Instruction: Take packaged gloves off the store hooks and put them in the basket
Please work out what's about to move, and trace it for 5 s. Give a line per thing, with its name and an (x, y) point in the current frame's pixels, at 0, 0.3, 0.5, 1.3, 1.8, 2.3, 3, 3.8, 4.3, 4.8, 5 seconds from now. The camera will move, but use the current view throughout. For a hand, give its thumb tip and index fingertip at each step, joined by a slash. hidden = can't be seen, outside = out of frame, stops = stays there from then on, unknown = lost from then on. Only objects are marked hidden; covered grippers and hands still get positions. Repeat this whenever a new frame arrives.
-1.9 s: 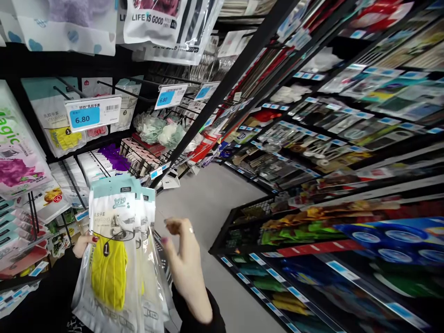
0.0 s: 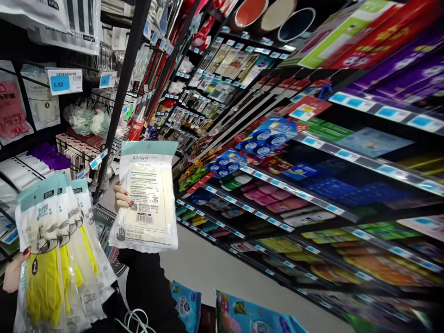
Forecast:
stack of packaged yellow gloves: (59, 257) (58, 255) (62, 249) (66, 252) (74, 256) (65, 258) (65, 248) (66, 246) (65, 251) (71, 257) (72, 255)
yellow latex glove pack: hidden hidden hidden hidden (55, 269) (62, 260) (77, 249) (172, 236) (170, 227) (139, 216) (131, 215)
left hand: (32, 248)/(38, 239) (31, 245)/(38, 234) (35, 242)/(38, 233) (33, 250)/(27, 251) (43, 247)/(43, 248) (40, 244)/(50, 236) (42, 241)/(54, 233) (46, 237)/(42, 229) (43, 234)/(42, 233) (42, 244)/(35, 239) (43, 243)/(35, 239)

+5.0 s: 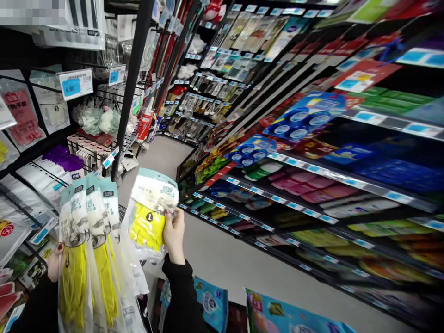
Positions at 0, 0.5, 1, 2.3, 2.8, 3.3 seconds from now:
stack of packaged yellow gloves: (94, 257) (99, 258) (100, 259) hidden (81, 257) (88, 256)
yellow latex glove pack: hidden (83, 265) (94, 264) (181, 206) (152, 214) (129, 219)
left hand: (65, 246)/(58, 242) (71, 246)/(72, 242) (75, 246)/(80, 241) unknown
right hand: (167, 211)/(168, 209) (121, 227)/(116, 223) (92, 250)/(112, 246) (160, 196)/(151, 192) unknown

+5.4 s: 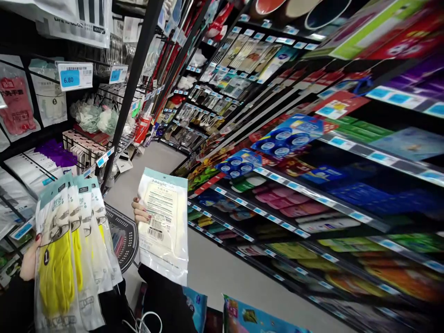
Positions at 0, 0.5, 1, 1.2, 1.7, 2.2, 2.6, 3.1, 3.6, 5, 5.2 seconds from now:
stack of packaged yellow gloves: (71, 252) (70, 253) (74, 250) (75, 249) (77, 249) (81, 257) (84, 253) (68, 253) (71, 249) (76, 248) (80, 250)
yellow latex glove pack: hidden hidden (142, 201) (130, 206) (108, 222) hidden hidden hidden hidden hidden hidden
yellow latex glove pack: hidden hidden hidden hidden hidden (64, 267) (73, 262) (110, 202) (171, 210) (119, 209) (112, 217)

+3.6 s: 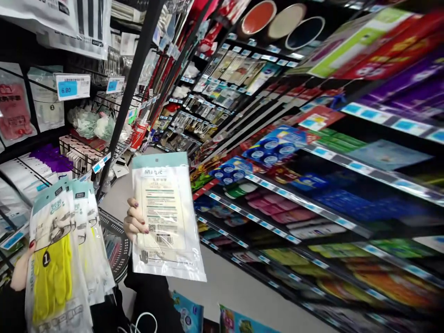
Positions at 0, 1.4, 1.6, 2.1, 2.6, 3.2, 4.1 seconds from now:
stack of packaged yellow gloves: (64, 257) (69, 257) (73, 258) (70, 260) (72, 256) (68, 252) (66, 256)
yellow latex glove pack: (165, 217) (114, 216) (107, 224) hidden hidden hidden hidden
yellow latex glove pack: (54, 261) (54, 266) (58, 268) (61, 268) (65, 262) (169, 223) (146, 198)
left hand: (39, 244)/(44, 236) (38, 240)/(41, 239) (41, 241)/(47, 234) (45, 241)/(54, 238) (50, 237)/(57, 232) (45, 244)/(50, 234) (34, 246)/(41, 235)
right hand: (142, 199)/(134, 206) (126, 207)/(125, 210) (110, 215)/(108, 219) (101, 227)/(91, 225) (77, 237)/(79, 240) (158, 197)/(140, 194) (159, 194)/(152, 192)

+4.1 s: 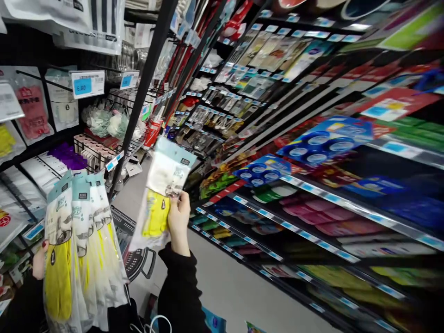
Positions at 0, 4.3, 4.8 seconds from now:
yellow latex glove pack: hidden (72, 259) (87, 246)
left hand: (50, 240)/(57, 230) (62, 237)/(63, 232) (63, 232)/(66, 230)
right hand: (175, 195)/(167, 192) (73, 226)/(90, 222) (105, 218)/(108, 217)

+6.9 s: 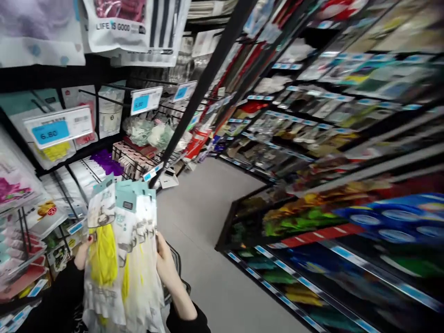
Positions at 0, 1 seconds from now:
stack of packaged yellow gloves: (121, 254) (103, 297)
yellow latex glove pack: (103, 250) (127, 235)
left hand: (94, 237)/(92, 236) (95, 237)/(102, 235)
right hand: (145, 241)/(143, 227) (144, 229)/(143, 227)

